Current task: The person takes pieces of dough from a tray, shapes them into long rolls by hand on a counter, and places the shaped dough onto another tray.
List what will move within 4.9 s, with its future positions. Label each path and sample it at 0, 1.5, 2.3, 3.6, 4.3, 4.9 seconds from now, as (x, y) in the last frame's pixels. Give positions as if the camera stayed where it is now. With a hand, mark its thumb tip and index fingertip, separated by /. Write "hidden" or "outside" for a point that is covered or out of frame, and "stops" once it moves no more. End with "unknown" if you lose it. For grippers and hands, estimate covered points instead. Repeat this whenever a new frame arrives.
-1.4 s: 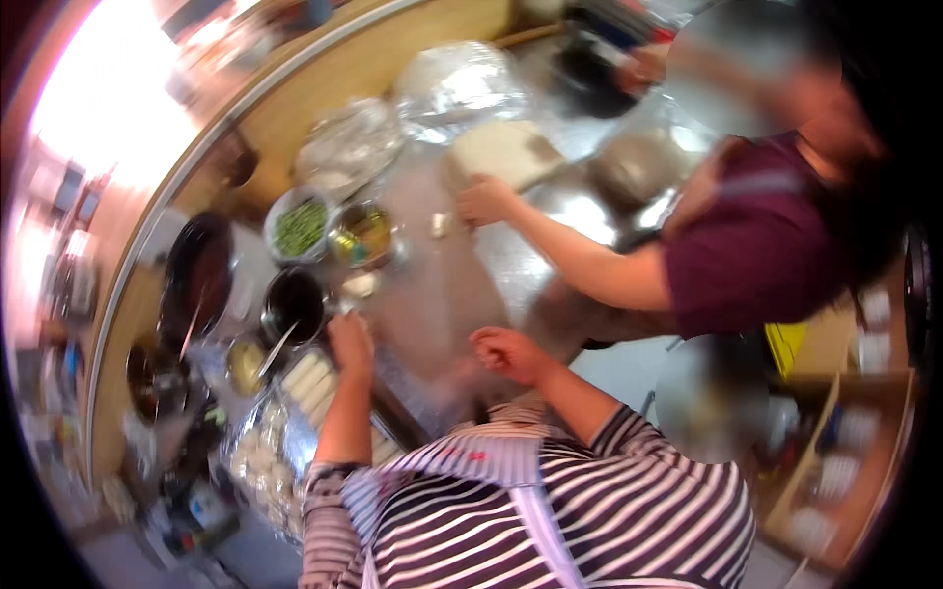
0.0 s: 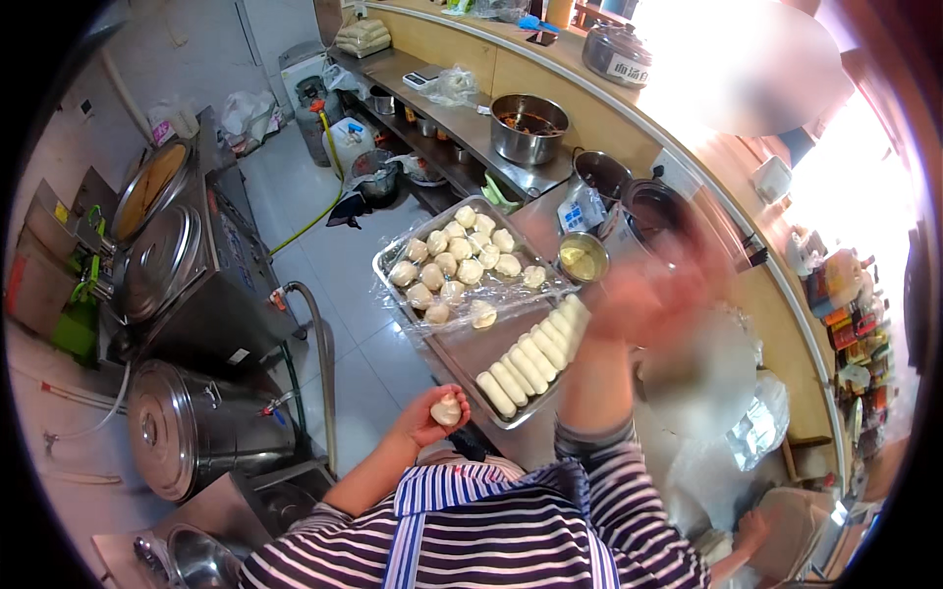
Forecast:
dough piece shaped into a roll: (445, 411) (522, 399) (576, 411) (566, 414) (589, 417) (574, 416)
dough piece shaped into a roll: hidden hidden (600, 449) (608, 465) (622, 465) (598, 473)
left hand: (445, 387)/(457, 388) (528, 379)/(540, 393) (593, 387)/(593, 405) (583, 398)/(582, 409) (599, 390)/(604, 412) (595, 378)/(593, 411)
right hand: (698, 262)/(733, 214) (626, 353)/(630, 349) (637, 448)/(620, 436) (636, 455)/(628, 441) (655, 459)/(633, 445) (624, 452)/(614, 464)

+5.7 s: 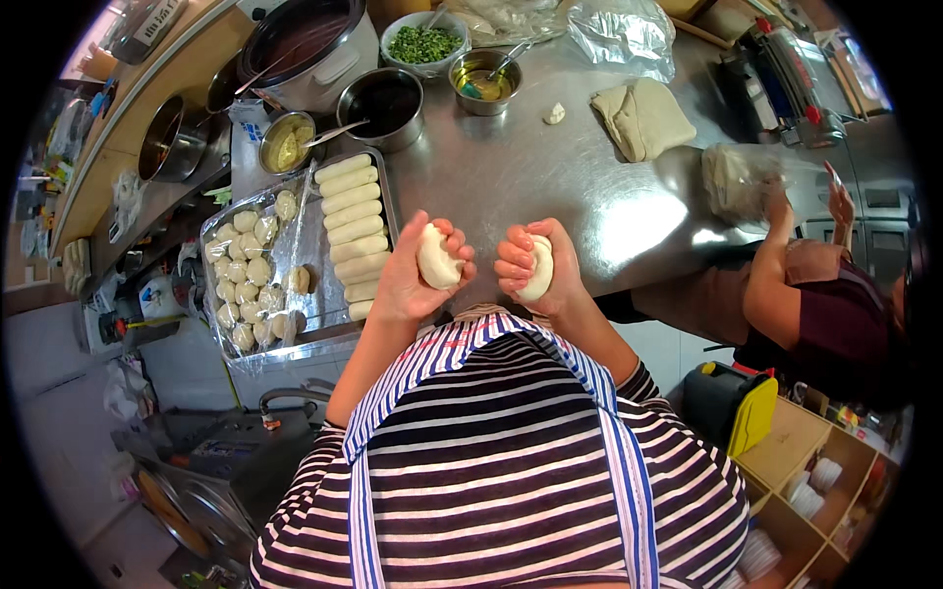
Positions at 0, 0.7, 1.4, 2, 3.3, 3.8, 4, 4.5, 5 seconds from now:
dough piece shaped into a roll: (436, 258) (446, 263) (447, 254) (450, 248) hidden hidden (461, 292) stops
dough piece shaped into a roll: (536, 268) (527, 261) (530, 252) (529, 241) hidden hidden (550, 277) (553, 282) (554, 287)
left hand: (422, 214)/(442, 232) (437, 220)/(460, 222) (434, 220)/(465, 225) (425, 221)/(456, 226) (485, 209)/(471, 227) (484, 200)/(470, 179) (487, 298)/(477, 265) (479, 304)/(474, 270) (486, 304)/(484, 272)
right hand: (534, 225)/(532, 248) (531, 221)/(514, 222) (542, 206)/(512, 217) (554, 199)/(514, 213) (509, 208)/(525, 204) (508, 186)/(515, 159) (528, 293)/(532, 259) (529, 313)/(541, 271) (532, 306)/(538, 267)

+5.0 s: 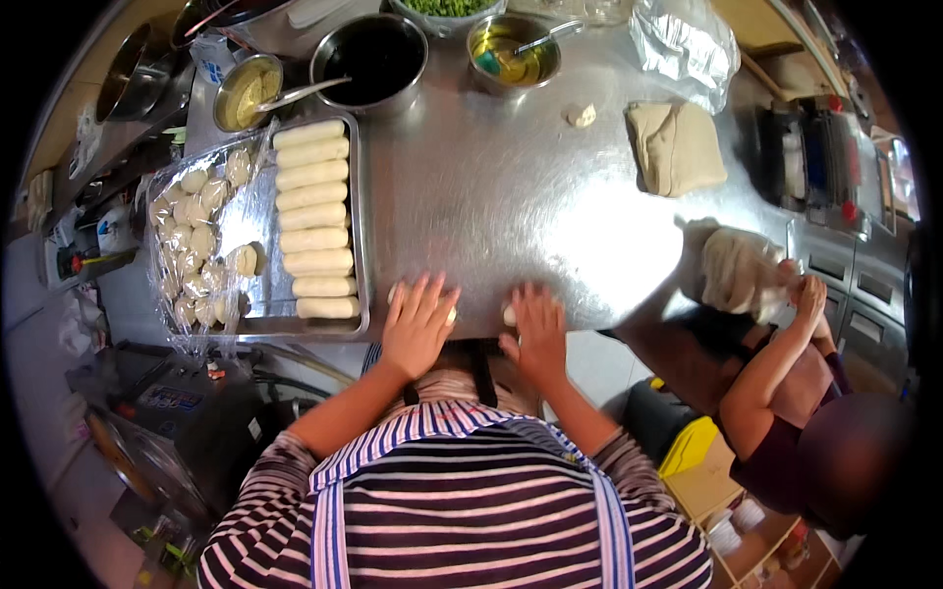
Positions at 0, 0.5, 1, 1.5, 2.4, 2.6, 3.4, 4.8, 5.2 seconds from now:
dough piece shaped into a roll: (423, 305) (428, 301) (425, 297) (426, 291) (423, 313) (457, 260) (461, 244) (416, 295) (330, 302)
dough piece shaped into a roll: (530, 314) (531, 313) (528, 311) (523, 305) (525, 312) (528, 244) (542, 230) (533, 267) (323, 254)
left hand: (452, 319)/(457, 284) (452, 311)/(462, 285) (455, 317)/(467, 292) (467, 312)/(477, 288) (447, 345)/(461, 319) (494, 228)/(495, 207) (473, 202)/(475, 179) (415, 280)/(422, 268) (309, 306)/(318, 294)
right hand: (502, 329)/(518, 289) (509, 318)/(515, 287) (506, 318)/(505, 286) (500, 312)/(499, 283) (500, 330)/(500, 302) (515, 183)/(521, 156) (561, 183)/(575, 164) (528, 256)/(526, 254) (327, 274)/(322, 245)

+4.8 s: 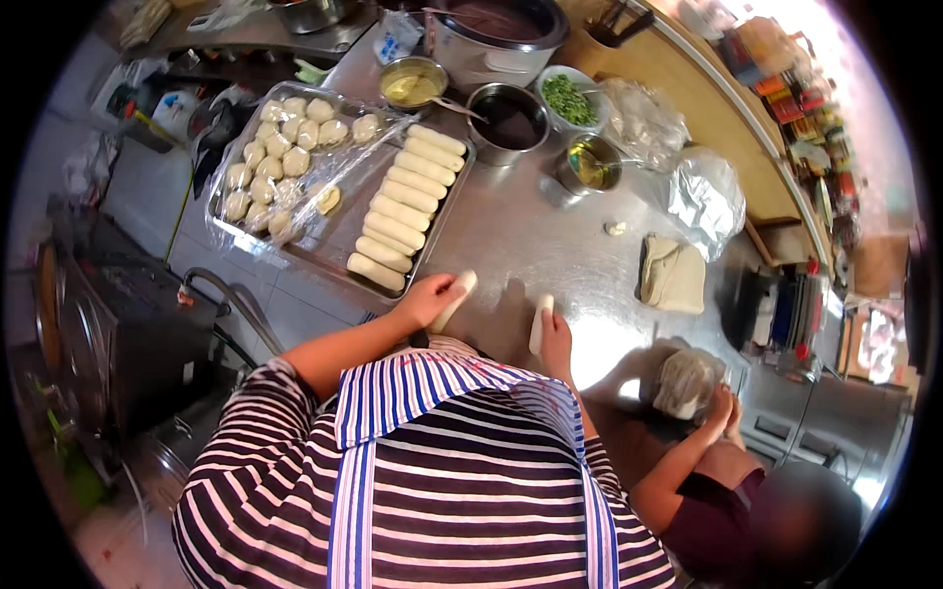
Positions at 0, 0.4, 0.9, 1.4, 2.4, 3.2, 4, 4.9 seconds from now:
dough piece shaped into a roll: (452, 299) (374, 272) (384, 260) (381, 261) (363, 271) stops
dough piece shaped into a roll: (541, 324) (395, 231) (395, 227) (375, 251) stops
clear plastic wrap: (292, 165) (292, 165) (292, 165) (292, 165) (292, 165) (292, 165) (292, 177) (335, 187)
left hand: (460, 287)/(463, 283) (358, 265)/(366, 262) (378, 264)/(373, 252) (357, 241)/(359, 234) (376, 232)/(367, 211) (422, 243)/(417, 209) (310, 283)/(303, 277) (372, 316)/(368, 325)
right hand: (542, 312)/(538, 313) (397, 245)/(403, 223) (413, 240)/(417, 222) (402, 285)/(416, 268) (439, 305)/(445, 294) (456, 313)/(456, 309) (388, 139)/(410, 143) (474, 139)/(468, 154)

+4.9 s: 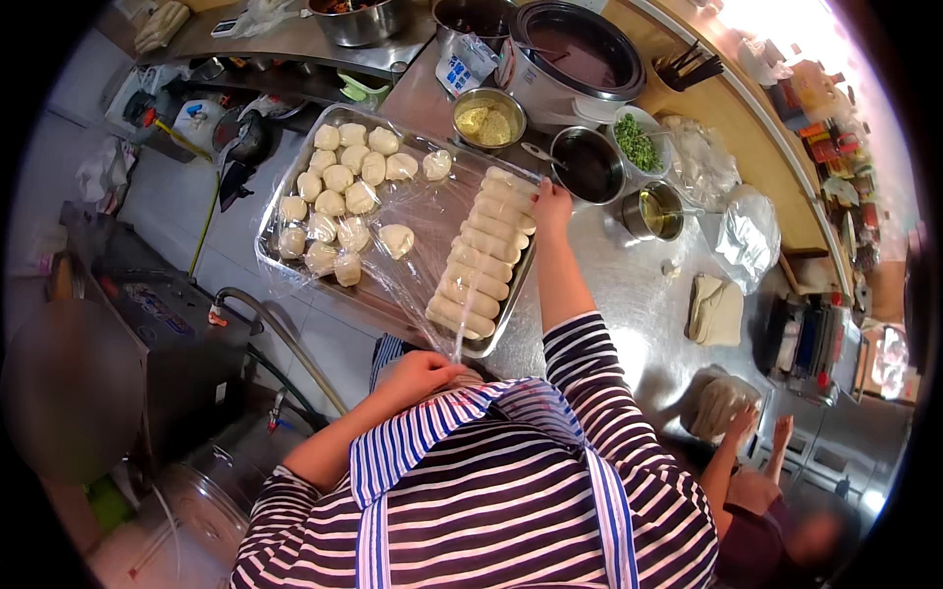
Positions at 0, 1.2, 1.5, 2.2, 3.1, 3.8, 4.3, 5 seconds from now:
clear plastic wrap: (405, 228) (409, 236) (414, 240) (407, 237) (411, 226) (446, 200) (436, 208) (436, 208)
left hand: (460, 369)/(452, 375) (424, 358)/(428, 361) (429, 399)/(426, 407) (334, 357)/(344, 358) (307, 154)/(314, 143) (519, 221)/(531, 188) (310, 273)/(305, 276) (317, 261)/(318, 253)
right hand: (544, 177)/(536, 192) (536, 223)/(537, 229) (561, 217)/(553, 226) (563, 219)/(565, 219) (447, 289)/(445, 285) (449, 270)/(459, 246) (389, 220)/(386, 212) (364, 243)/(358, 208)

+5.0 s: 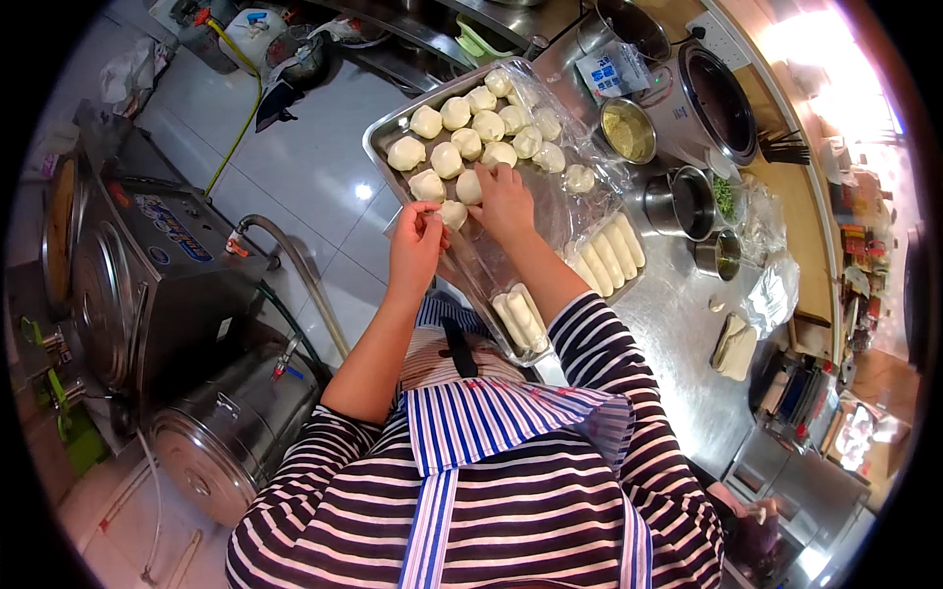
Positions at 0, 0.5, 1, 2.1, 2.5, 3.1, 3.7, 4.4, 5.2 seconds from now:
round dough ball: (470, 187) (450, 224) (418, 266) (635, 352) (649, 361) stops
round dough ball: (446, 161) (446, 161) (452, 165) (656, 348) (661, 338) stops
round dough ball: (427, 187) (427, 187) (427, 187) (427, 187) (429, 185) (431, 190) (643, 329) stops
round dough ball: (452, 215) (452, 215) (452, 215) (452, 215) (452, 215) (454, 215) (655, 321) (676, 263) (676, 263)
round dough ball: (407, 153) (407, 153) (407, 153) (407, 153) (407, 153) (407, 153) (407, 153) (419, 151) (538, 306)
left hand: (438, 216)/(439, 208) (426, 192)/(456, 202) (404, 236)/(426, 246) (583, 294)/(588, 281) (432, 159)/(429, 145) (421, 201)/(435, 177) (645, 349)/(644, 319) (426, 163)/(419, 139) (540, 269)/(551, 290)
right hand: (474, 207)/(479, 169) (462, 238)/(468, 188) (456, 174)/(441, 155) (654, 337)/(661, 331) (636, 314)/(660, 301) (449, 225)/(463, 202) (663, 324)/(661, 324) (464, 152)/(471, 129) (635, 315)/(623, 309)

